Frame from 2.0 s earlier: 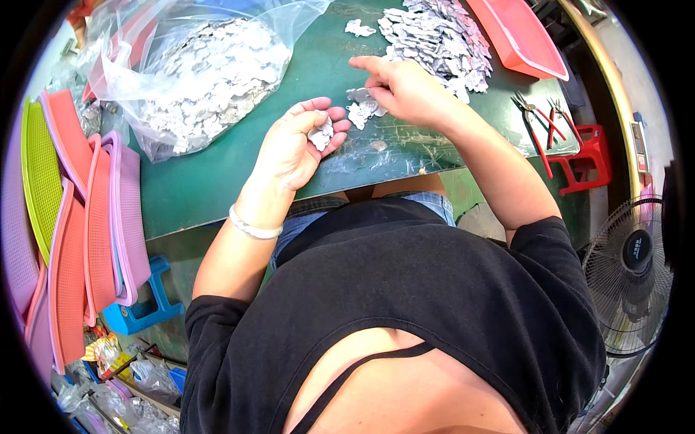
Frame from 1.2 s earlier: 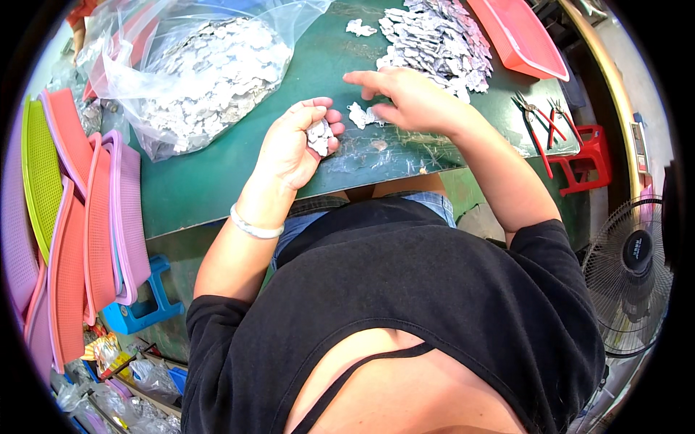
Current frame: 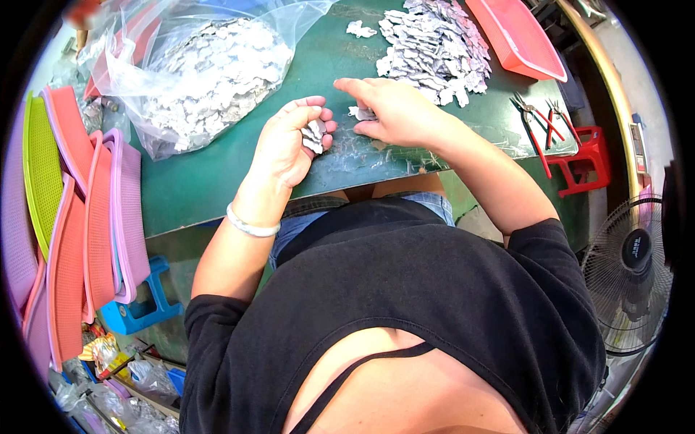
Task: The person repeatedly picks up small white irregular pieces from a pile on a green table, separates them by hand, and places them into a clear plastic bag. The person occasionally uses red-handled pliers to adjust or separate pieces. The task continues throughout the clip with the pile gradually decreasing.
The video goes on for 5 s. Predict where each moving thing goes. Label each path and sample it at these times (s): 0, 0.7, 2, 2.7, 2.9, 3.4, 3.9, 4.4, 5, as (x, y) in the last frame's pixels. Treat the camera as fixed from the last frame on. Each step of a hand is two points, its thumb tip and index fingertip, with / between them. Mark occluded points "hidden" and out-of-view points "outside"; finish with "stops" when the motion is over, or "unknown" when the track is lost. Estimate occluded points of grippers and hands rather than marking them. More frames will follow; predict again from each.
pile of white flat pieces: (434, 49) (434, 49) (434, 49) (429, 58) (420, 61) (417, 72) (417, 73) (410, 91) (405, 99)
handful of white flat pieces: (314, 136) (332, 131) (322, 85) hidden hidden hidden hidden hidden hidden
left hand: (317, 109)/(320, 101) (330, 103)/(332, 107) (326, 67)/(319, 63) outside (401, 22)/(399, 4) (432, 9)/outside (425, 16)/(420, 8) (396, 35)/(391, 26) (380, 46)/(369, 30)
right hand: (365, 109)/(343, 77) (398, 116)/(370, 88) (427, 58)/(430, 32) (436, 10)/outside (427, 6)/outside (430, 9)/outside (422, 19)/(428, 5) (395, 40)/(397, 21) (405, 47)/(408, 18)

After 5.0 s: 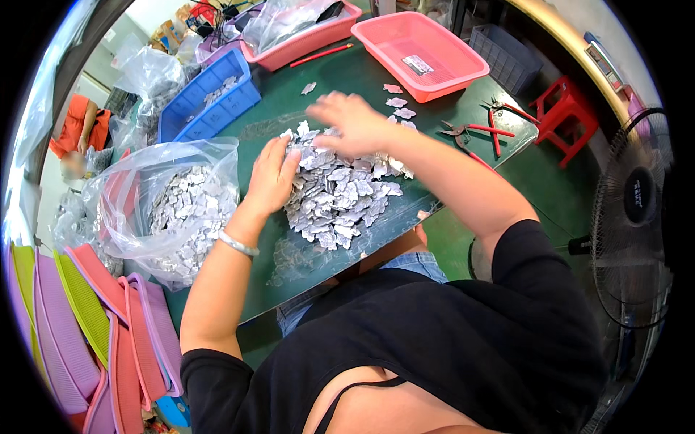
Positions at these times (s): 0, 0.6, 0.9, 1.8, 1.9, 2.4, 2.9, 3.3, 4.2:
small white flat piece: (308, 88) hidden hidden (294, 191) (291, 197) (280, 227) (283, 229) (290, 237) hidden
left hand: (296, 155)/(287, 139) (309, 93)/(313, 79) (310, 95)/(311, 88) (284, 193)/(284, 179) (279, 202)/(282, 188) (265, 224)/(275, 211) (282, 235)/(277, 207) (281, 224)/(288, 214) (275, 231)/(276, 214)
right hand: (318, 142)/(312, 110) (356, 156)/(356, 126) (345, 177)/(341, 141) (311, 192)/(300, 164) (305, 198)/(293, 171) (316, 195)/(287, 174) (317, 203)/(288, 196) (299, 195)/(287, 169) (299, 194)/(273, 182)

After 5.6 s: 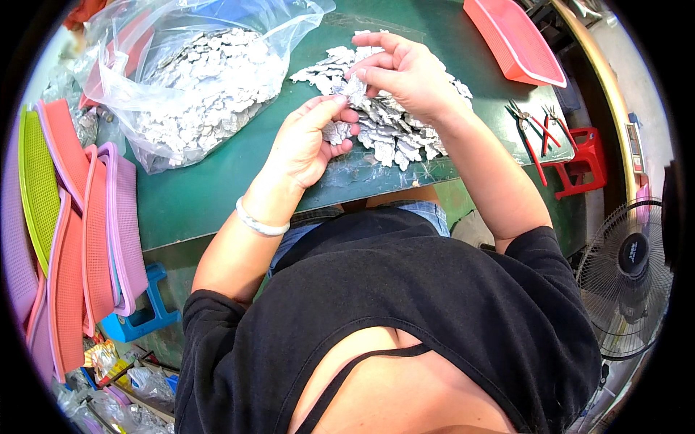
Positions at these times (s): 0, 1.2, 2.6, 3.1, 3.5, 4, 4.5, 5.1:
handful of white flat pieces: (337, 131) (321, 122) (326, 130) (314, 127) (307, 133) (307, 130) (303, 136) (305, 130)
left hand: (338, 98)/(345, 102) (316, 98)/(321, 98) (328, 103)/(333, 101) (311, 111)/(314, 102) (305, 108)/(307, 103) stops
right hand: (361, 72)/(352, 47) (363, 94)/(346, 61) (341, 81)/(332, 60) (354, 94)/(336, 70) (343, 92)/(326, 69) (327, 91)/(306, 64) (324, 94)/(304, 68) (320, 80)/(302, 58)

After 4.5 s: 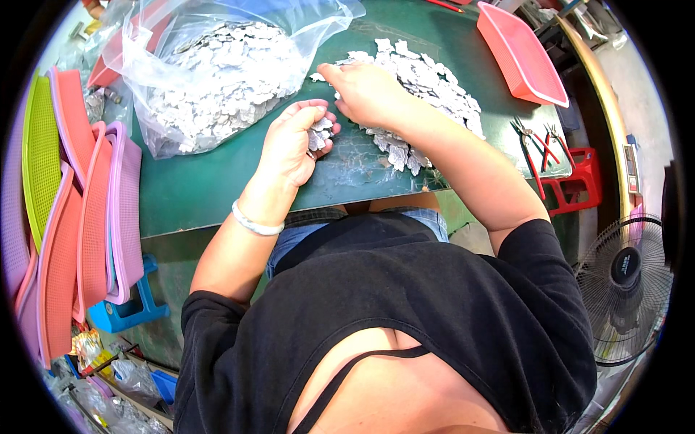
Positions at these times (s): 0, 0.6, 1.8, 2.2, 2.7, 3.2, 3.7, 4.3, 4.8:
handful of white flat pieces: (319, 135) (322, 129) (303, 83) hidden hidden hidden hidden hidden hidden
left hand: (319, 108)/(323, 103) (322, 104)/(322, 105) (304, 63)/(297, 57) outside (387, 88)/(393, 90) (374, 97)/(381, 96) (382, 92)/(391, 92) (382, 91)/(389, 92) (366, 78)/(383, 94)
right hand: (341, 95)/(325, 69) (339, 82)/(323, 58) (411, 61)/(401, 44) (430, 88)/(415, 59) (415, 98)/(403, 55) (421, 88)/(411, 55) (417, 77)/(404, 47) (412, 78)/(394, 50) (412, 74)/(398, 44)

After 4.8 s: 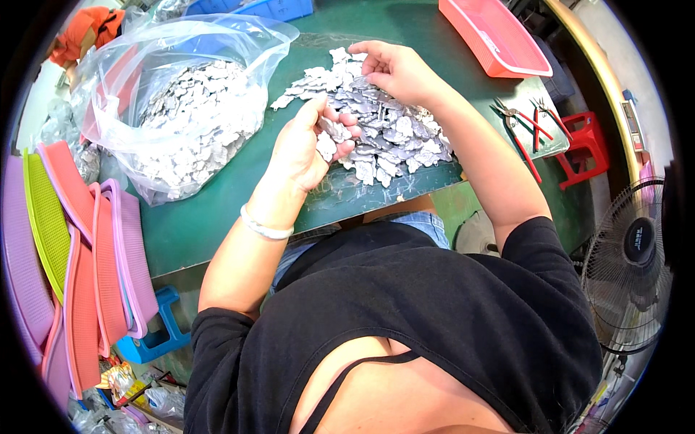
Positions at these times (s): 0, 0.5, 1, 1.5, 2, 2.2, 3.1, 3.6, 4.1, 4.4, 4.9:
handful of white flat pieces: (331, 138) (330, 138) (329, 140) (330, 140) (325, 130) (326, 133) (326, 134) (328, 136) (323, 135) (326, 136) (271, 99)
left hand: (320, 98)/(342, 109) (322, 102)/(341, 108) (326, 110)/(333, 110) (336, 109)/(340, 103) (324, 106)/(326, 100) (326, 112)/(328, 101) (322, 108)/(330, 107) (333, 106)/(335, 105) (322, 107)/(329, 101) (328, 104)/(335, 107) (260, 69)/(267, 67)
right hand: (372, 79)/(351, 51) (378, 91)/(357, 60) (380, 96)/(361, 70) (377, 81)/(365, 58) (379, 109)/(358, 80) (382, 111)/(358, 83) (367, 98)/(351, 72) (359, 87)/(344, 62) (370, 103)/(347, 75) (363, 98)/(341, 69) (377, 124)/(351, 91)

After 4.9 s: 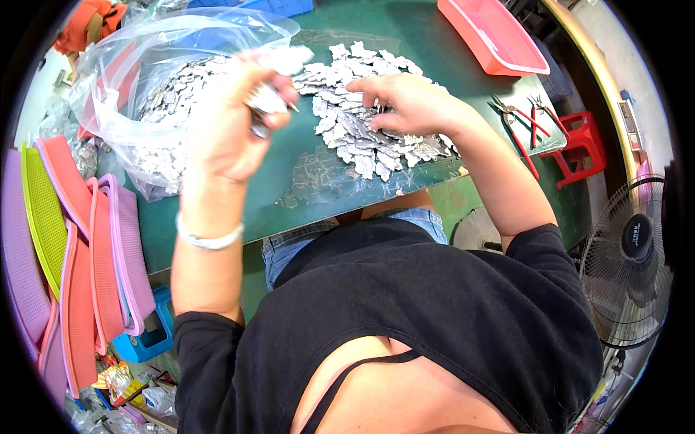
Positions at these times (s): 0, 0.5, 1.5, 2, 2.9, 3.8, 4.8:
small white flat piece: hidden hidden (333, 103) (332, 108) (327, 120) (318, 131) hidden
small white flat piece: hidden hidden (360, 91) (352, 100) (338, 103) (327, 123) (328, 115)
left hand: (261, 62)/(268, 60) (176, 52)/(169, 38) (321, 100)/(333, 96) (319, 99)/(332, 97) (315, 113)/(329, 106) (306, 113)/(326, 106) (316, 123)/(314, 109)
right hand: (376, 119)/(350, 86) (379, 98)/(353, 70) (369, 90)/(356, 56) (363, 92)/(356, 48) (345, 93)/(339, 49) (345, 118)/(310, 86) (343, 109)/(335, 80)

